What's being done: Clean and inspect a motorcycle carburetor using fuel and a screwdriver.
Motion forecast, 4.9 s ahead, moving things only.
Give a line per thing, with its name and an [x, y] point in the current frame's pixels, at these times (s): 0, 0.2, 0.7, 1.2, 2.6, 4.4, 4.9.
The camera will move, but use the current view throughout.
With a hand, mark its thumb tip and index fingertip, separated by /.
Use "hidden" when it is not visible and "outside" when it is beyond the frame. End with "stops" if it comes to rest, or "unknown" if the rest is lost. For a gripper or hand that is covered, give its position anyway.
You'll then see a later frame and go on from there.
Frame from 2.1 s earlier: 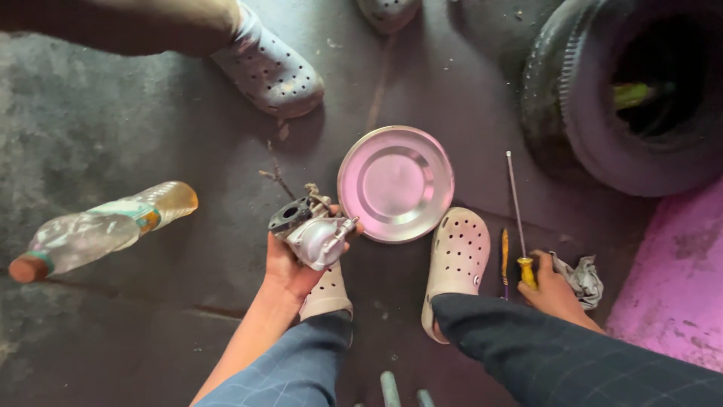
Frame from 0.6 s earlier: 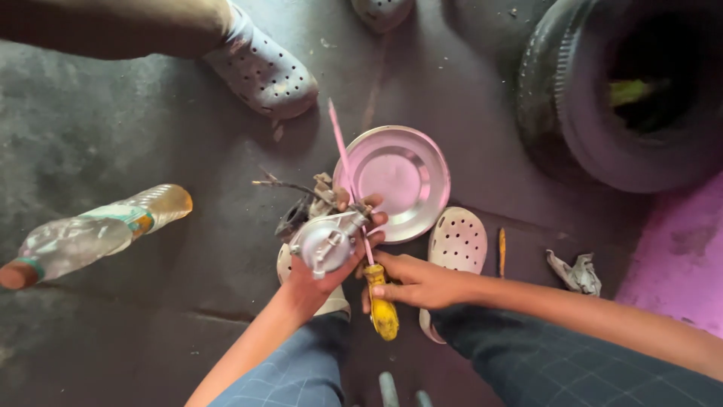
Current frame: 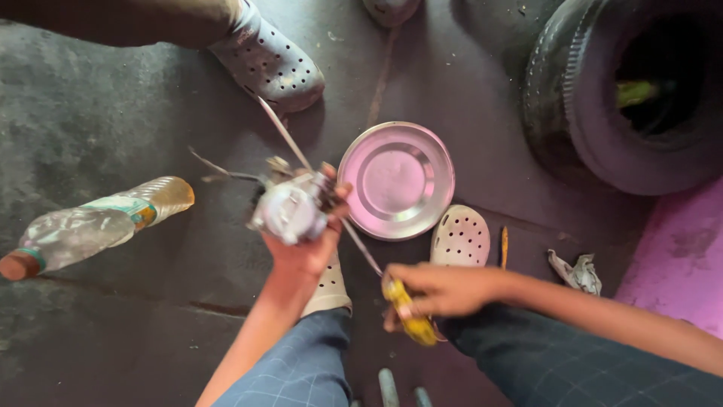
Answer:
silver metal carburetor: [293, 208] [299, 206] [329, 271] [333, 270] [378, 239] [392, 237] [511, 302]
long yellow-handled screwdriver: [359, 243] [449, 223] [430, 166] [429, 180] [421, 190] hidden hidden
left hand: [274, 184]/[304, 176] [274, 184]/[315, 176] [318, 230]/[364, 243] [322, 228]/[368, 239] [342, 212]/[394, 224] [290, 207]/[395, 194] [405, 291]/[493, 240]
right hand: [400, 313]/[391, 302] [439, 230]/[427, 213] [480, 154]/[474, 131] [474, 149]/[465, 130] [414, 144]/[426, 156] unknown

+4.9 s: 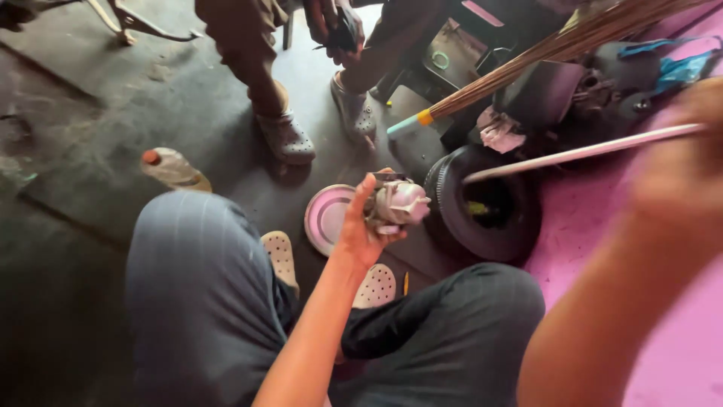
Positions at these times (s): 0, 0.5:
long yellow-handled screwdriver: [621, 144] [544, 184]
left hand: [362, 180]/[394, 183] [368, 200]/[392, 186]
right hand: outside/[698, 160] [619, 122]/[600, 157]

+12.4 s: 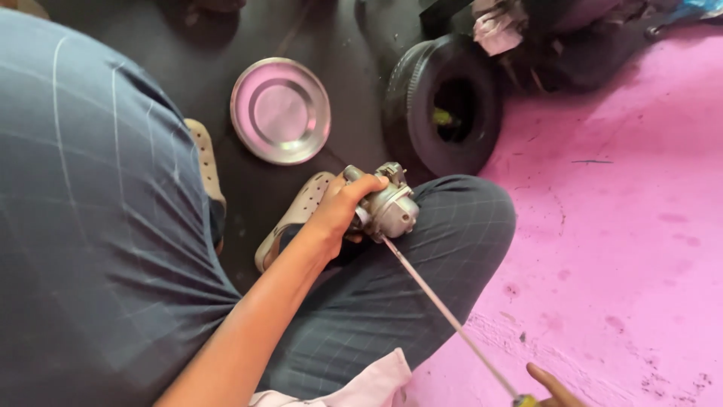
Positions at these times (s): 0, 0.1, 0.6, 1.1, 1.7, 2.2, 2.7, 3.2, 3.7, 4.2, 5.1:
silver metal carburetor: [386, 206] [388, 202] [385, 170] [384, 161] [382, 155] [377, 147] [370, 140] [373, 144] stops
long yellow-handled screwdriver: [469, 337] [480, 328] [558, 226] [552, 202] [553, 190] [558, 181] [547, 170] [553, 184] [561, 182] [560, 180] [550, 184]
left hand: [382, 179]/[378, 185] [379, 173]/[376, 181] [369, 143]/[374, 156] [363, 137]/[382, 155] [358, 130]/[383, 146] [350, 119]/[377, 130] stops
right hand: [541, 395]/[531, 376] [554, 392]/[537, 363] [642, 251]/[622, 213] [625, 227]/[609, 183] [649, 188]/[629, 160] [641, 190]/[611, 143] [585, 177]/[625, 149] [653, 190]/[648, 179] [619, 200]/[612, 156] [670, 182]/[648, 166] [652, 181]/[599, 129]

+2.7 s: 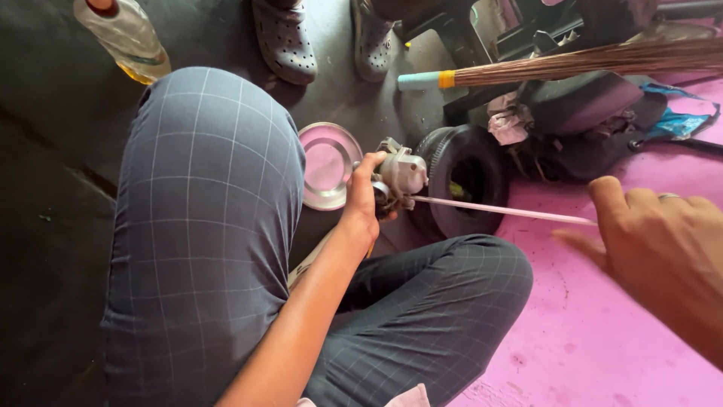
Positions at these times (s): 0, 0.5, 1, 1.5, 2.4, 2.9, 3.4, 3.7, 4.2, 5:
long yellow-handled screwdriver: [548, 216] [553, 228] [559, 227] [557, 227] [551, 228] [547, 223] [558, 224] [553, 219] [569, 219] [571, 214]
right hand: [580, 225]/[612, 206] [633, 240]/[630, 231] [607, 246]/[601, 210] [648, 237]/[630, 222] [633, 233]/[591, 187] [635, 248]/[584, 206] [629, 235]/[615, 177] [626, 244]/[591, 185] [642, 217]/[634, 176] [664, 215]/[631, 181]

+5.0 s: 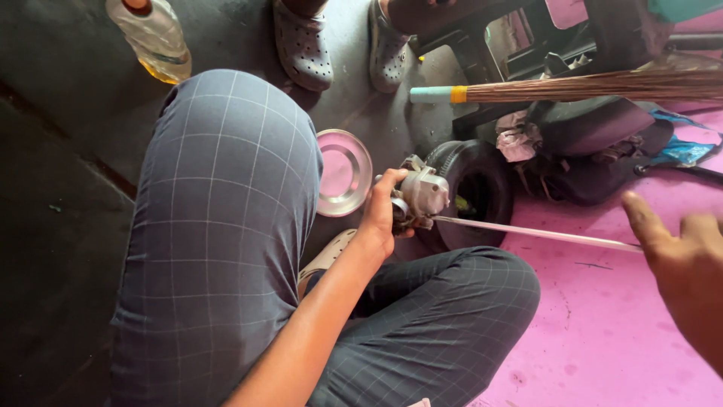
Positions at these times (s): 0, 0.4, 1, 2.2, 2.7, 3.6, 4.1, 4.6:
silver metal carburetor: [420, 194] [417, 194] [419, 191] [416, 186] [413, 185] stops
long yellow-handled screwdriver: [578, 239] [577, 235] [573, 245] [585, 195] [436, 144] [465, 156] [469, 160] [493, 159]
left hand: [399, 169]/[418, 183] [397, 168]/[417, 183] [398, 168]/[420, 182] [392, 164]/[426, 176] [387, 165]/[413, 174] stops
right hand: [671, 245]/[639, 210] [648, 261]/[643, 207] [621, 255]/[615, 204] [614, 226]/[605, 209] [427, 204]/[438, 199] [428, 202]/[432, 207] stops

